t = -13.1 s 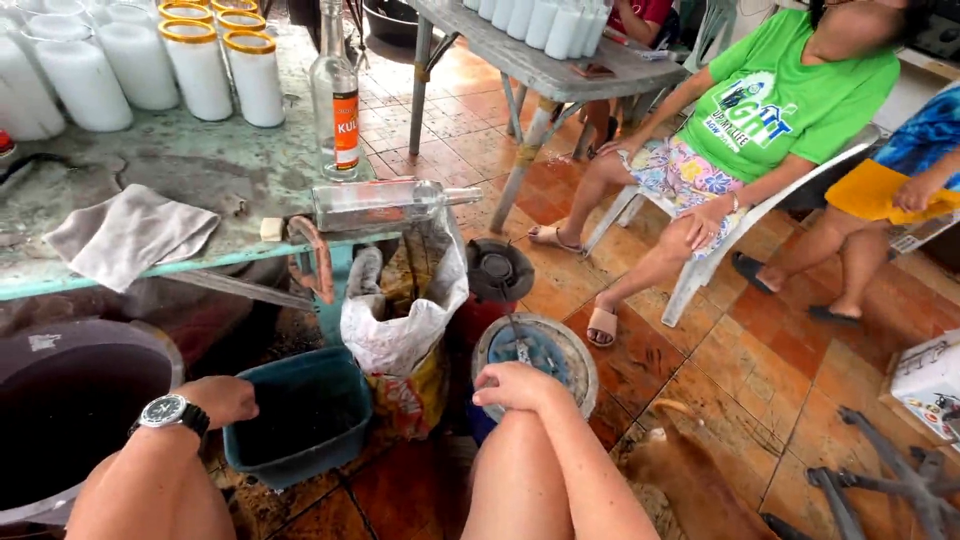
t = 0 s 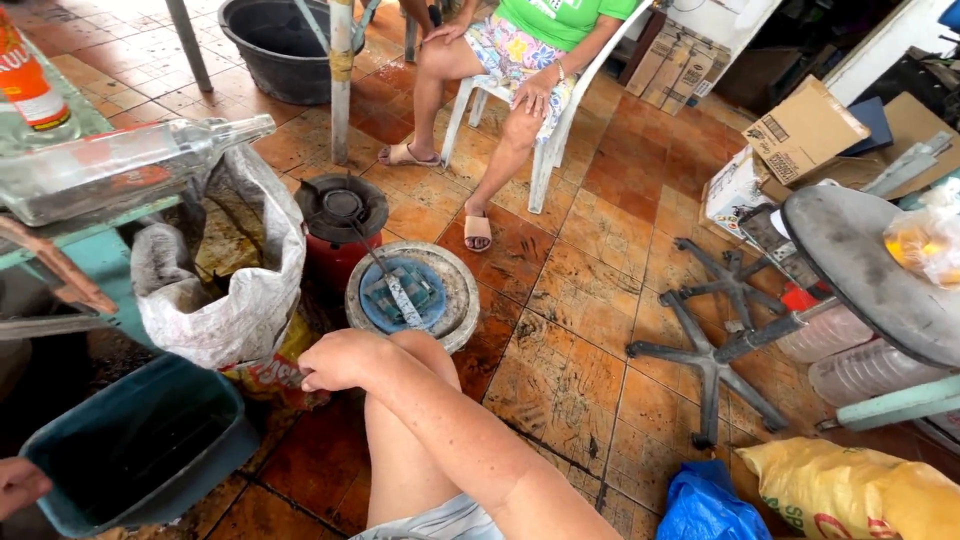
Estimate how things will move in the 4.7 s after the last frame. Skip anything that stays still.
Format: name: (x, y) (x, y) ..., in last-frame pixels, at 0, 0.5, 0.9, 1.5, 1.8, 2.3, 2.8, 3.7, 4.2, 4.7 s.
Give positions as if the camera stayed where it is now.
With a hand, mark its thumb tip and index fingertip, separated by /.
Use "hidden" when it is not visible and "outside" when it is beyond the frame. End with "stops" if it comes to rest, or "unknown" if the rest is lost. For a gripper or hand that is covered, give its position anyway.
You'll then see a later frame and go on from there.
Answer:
left hand: (75, 471)/(87, 466) (66, 463)/(40, 484) (51, 465)/(10, 501) (46, 464)/(4, 499) (50, 463)/(7, 490) (51, 465)/(8, 492) (43, 469)/(19, 482) (75, 471)/(58, 498) (115, 435)/(105, 456) (120, 425)/(112, 446)
right hand: (308, 387)/(325, 386) (301, 377)/(308, 372) (303, 372)/(308, 371) (302, 373)/(306, 372) (301, 374)/(305, 371) (303, 373)/(307, 372) (295, 379)/(302, 374) (420, 258)/(417, 266) (392, 290)/(403, 284) (392, 295)/(408, 292)

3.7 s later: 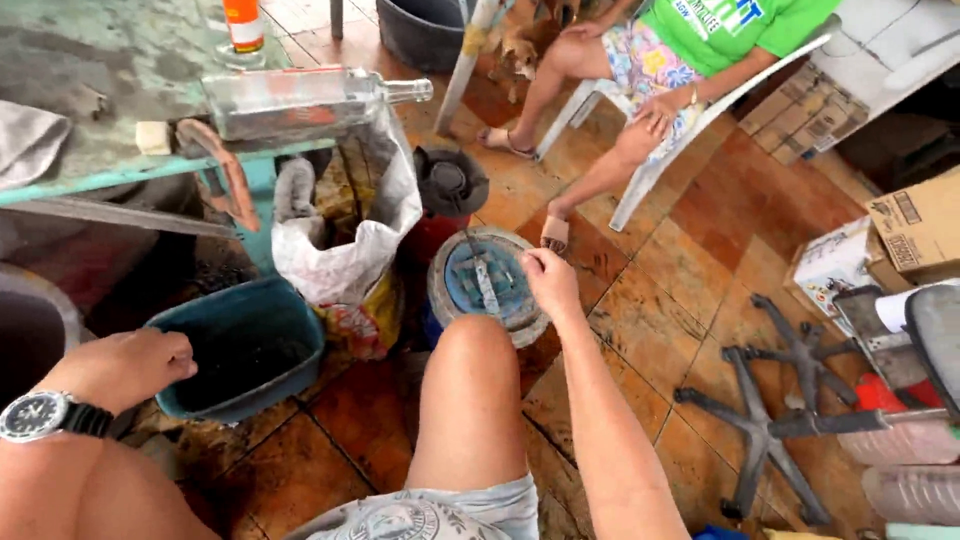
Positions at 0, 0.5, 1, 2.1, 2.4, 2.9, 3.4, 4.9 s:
hooked metal rod with wrapped handle: (473, 252) (469, 241) (470, 239) (510, 115) (473, 158) (395, 196) (368, 198) (367, 204)
left hand: (189, 365)/(171, 384) (225, 342)/(212, 358) (229, 334)/(218, 351) (220, 316)/(219, 316) (261, 235)/(245, 233) (301, 127)/(275, 62) (293, 138)/(269, 69) (284, 153)/(269, 72)
right hand: (527, 256)/(519, 262) (483, 276)/(492, 273) (478, 280)/(492, 281) (496, 200)/(492, 214) (482, 224)/(461, 253) (421, 258)/(415, 297) (396, 268)/(391, 305) (389, 274)/(391, 306)

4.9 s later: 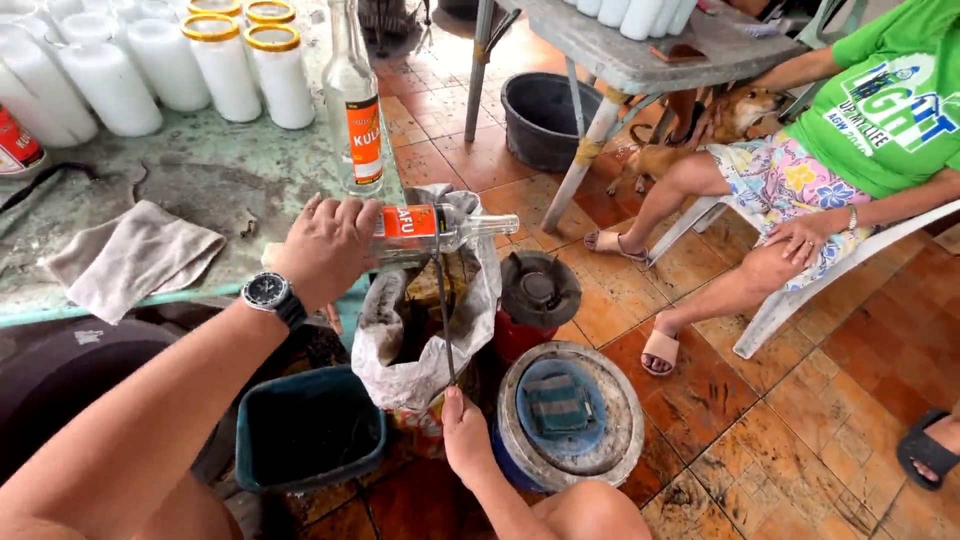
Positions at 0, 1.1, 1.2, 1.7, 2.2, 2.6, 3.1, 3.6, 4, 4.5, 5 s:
left hand: (377, 267)/(376, 202) (377, 261)/(375, 209) (376, 262)/(365, 220) (378, 261)/(370, 212) (378, 263)/(369, 214) (378, 265)/(364, 228) (378, 266)/(366, 225) (376, 272)/(366, 213) (370, 258)/(359, 228) (379, 262)/(367, 224) (378, 266)/(369, 214)

